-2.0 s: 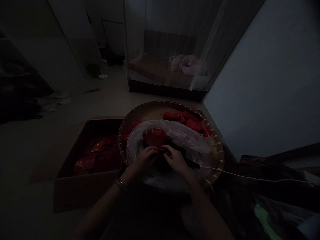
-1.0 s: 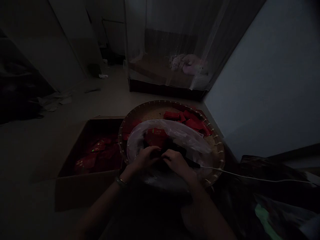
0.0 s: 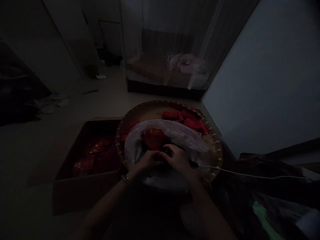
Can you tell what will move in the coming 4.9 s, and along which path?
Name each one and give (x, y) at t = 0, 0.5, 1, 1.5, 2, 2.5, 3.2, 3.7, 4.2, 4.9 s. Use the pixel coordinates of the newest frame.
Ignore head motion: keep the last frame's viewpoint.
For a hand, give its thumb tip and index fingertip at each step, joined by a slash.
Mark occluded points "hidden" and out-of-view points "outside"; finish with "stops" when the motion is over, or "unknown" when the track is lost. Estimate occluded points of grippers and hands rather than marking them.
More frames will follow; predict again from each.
red foil pouch: (160, 157) (160, 156) (161, 157) (161, 156) (161, 157) (163, 158) (158, 154) (170, 162) stops
black corded heat sealer: (189, 161) (189, 161) (189, 161) (189, 161) (189, 161) (189, 161) (179, 154) (181, 153) stops
left hand: (163, 162)/(162, 160) (163, 164)/(163, 160) (163, 164)/(164, 158) (163, 164)/(163, 157) (164, 165)/(165, 159) (162, 170)/(163, 164) (161, 162)/(161, 160) (169, 172)/(172, 168) (167, 173)/(169, 169) (166, 172)/(168, 168)
right hand: (161, 153)/(161, 150) (174, 142)/(172, 141) (169, 147)/(169, 147) (169, 147)/(167, 143) (165, 148)/(164, 142) (166, 145)/(165, 150) (178, 158)/(177, 149) (176, 154)/(175, 148) (179, 152)/(176, 147) (176, 153)/(174, 148)

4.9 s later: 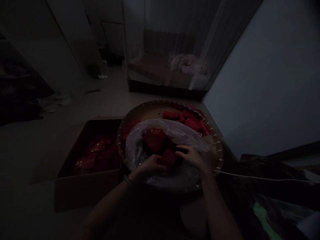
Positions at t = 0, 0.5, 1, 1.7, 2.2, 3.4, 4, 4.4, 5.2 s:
red foil pouch: (168, 159) (167, 156) (169, 154) (133, 135) hidden hidden hidden hidden hidden
red foil pouch: (155, 138) (155, 138) (155, 138) (155, 138) (154, 139) (159, 148) (162, 153) stops
left hand: (167, 171)/(168, 167) (165, 163)/(165, 160) (165, 159)/(163, 157) (135, 141)/(145, 136) (146, 142)/(145, 139) (157, 150)/(157, 148) (155, 147)/(156, 148) (161, 160)/(166, 149) (160, 161)/(160, 152)
right hand: (176, 152)/(174, 147) (179, 151)/(177, 146) (176, 145)/(175, 146) (181, 141)/(169, 146) (154, 147)/(155, 144) (166, 146)/(164, 149) (165, 152)/(159, 152) (169, 150)/(163, 152) (167, 166)/(163, 159)

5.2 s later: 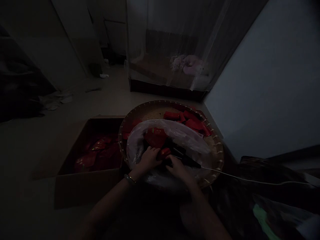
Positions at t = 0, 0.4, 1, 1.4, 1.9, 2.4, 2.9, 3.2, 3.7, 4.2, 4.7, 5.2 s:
red foil pouch: (163, 154) (156, 146) (156, 145) (156, 146) (158, 149) (158, 150) (156, 146) (156, 148) (158, 148) (159, 148) (159, 149) (166, 151)
left hand: (161, 161)/(161, 152) (158, 150)/(155, 141) (158, 152)/(155, 140) (158, 154)/(157, 141) (159, 156)/(161, 145) (158, 156)/(160, 145) (156, 153)/(156, 141) (156, 154)/(157, 142) (157, 155)/(159, 143) (158, 155)/(159, 144) (162, 156)/(159, 142) (162, 157)/(163, 151)
right hand: (168, 166)/(164, 159) (164, 169)/(159, 161) (166, 161)/(161, 157) (172, 153)/(171, 149) (171, 154)/(165, 144) (168, 146)/(166, 137) (165, 163)/(160, 160) (170, 153)/(167, 150) (167, 146)/(166, 137) (164, 146)/(163, 143) (164, 148)/(164, 150) (172, 149)/(173, 152)

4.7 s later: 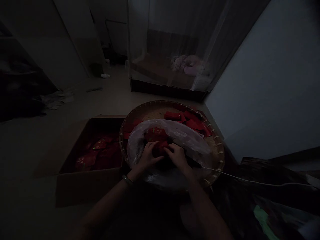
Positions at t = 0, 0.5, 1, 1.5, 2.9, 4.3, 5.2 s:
red foil pouch: (160, 149) (166, 151) (165, 153) (162, 150) (155, 152) (158, 149) (165, 155)
left hand: (162, 156)/(159, 141) (163, 157)/(164, 151) (161, 150)/(163, 152) (160, 153)/(161, 146) (157, 151)/(159, 151) (159, 155)/(159, 141) (163, 167)/(164, 163)
right hand: (165, 148)/(165, 150) (173, 149)/(173, 152) (167, 152)/(167, 154) (163, 150)/(166, 157) (166, 160)/(163, 156) (165, 151)/(164, 151) (170, 143)/(170, 146)

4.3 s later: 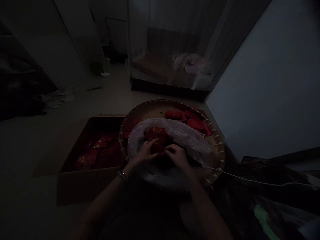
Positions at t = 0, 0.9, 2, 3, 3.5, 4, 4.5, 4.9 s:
red foil pouch: (158, 148) (166, 154) (161, 150) (172, 159) (171, 157) (170, 158) (161, 152) (168, 156)
black corded heat sealer: (189, 159) (189, 159) (179, 153) (185, 151) (187, 149) (185, 151) (187, 150) (188, 158)
left hand: (159, 154)/(159, 140) (163, 166)/(164, 163) (166, 157)/(164, 157) (172, 172)/(171, 169) (168, 171)/(167, 168) (168, 170)/(168, 167) (166, 159)/(164, 156) (167, 169)/(167, 167)
right hand: (166, 151)/(164, 150) (170, 143)/(170, 145) (178, 158)/(176, 149) (180, 152)/(177, 147) (184, 150)/(180, 146) (178, 153)/(176, 148) (184, 154)/(182, 148) (169, 145)/(169, 147)

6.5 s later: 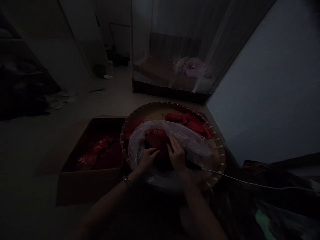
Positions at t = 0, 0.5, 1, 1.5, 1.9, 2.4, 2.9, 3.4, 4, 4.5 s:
red foil pouch: (161, 147) (162, 151) (164, 153) (165, 154) (159, 148) stops
left hand: (160, 151)/(161, 153) (158, 150)/(157, 149) (158, 149)/(159, 145) (160, 158)/(165, 149) (158, 155)/(159, 144) (157, 153)/(157, 143) stops
right hand: (168, 144)/(167, 138) (170, 149)/(168, 149) (166, 154)/(162, 152) unknown

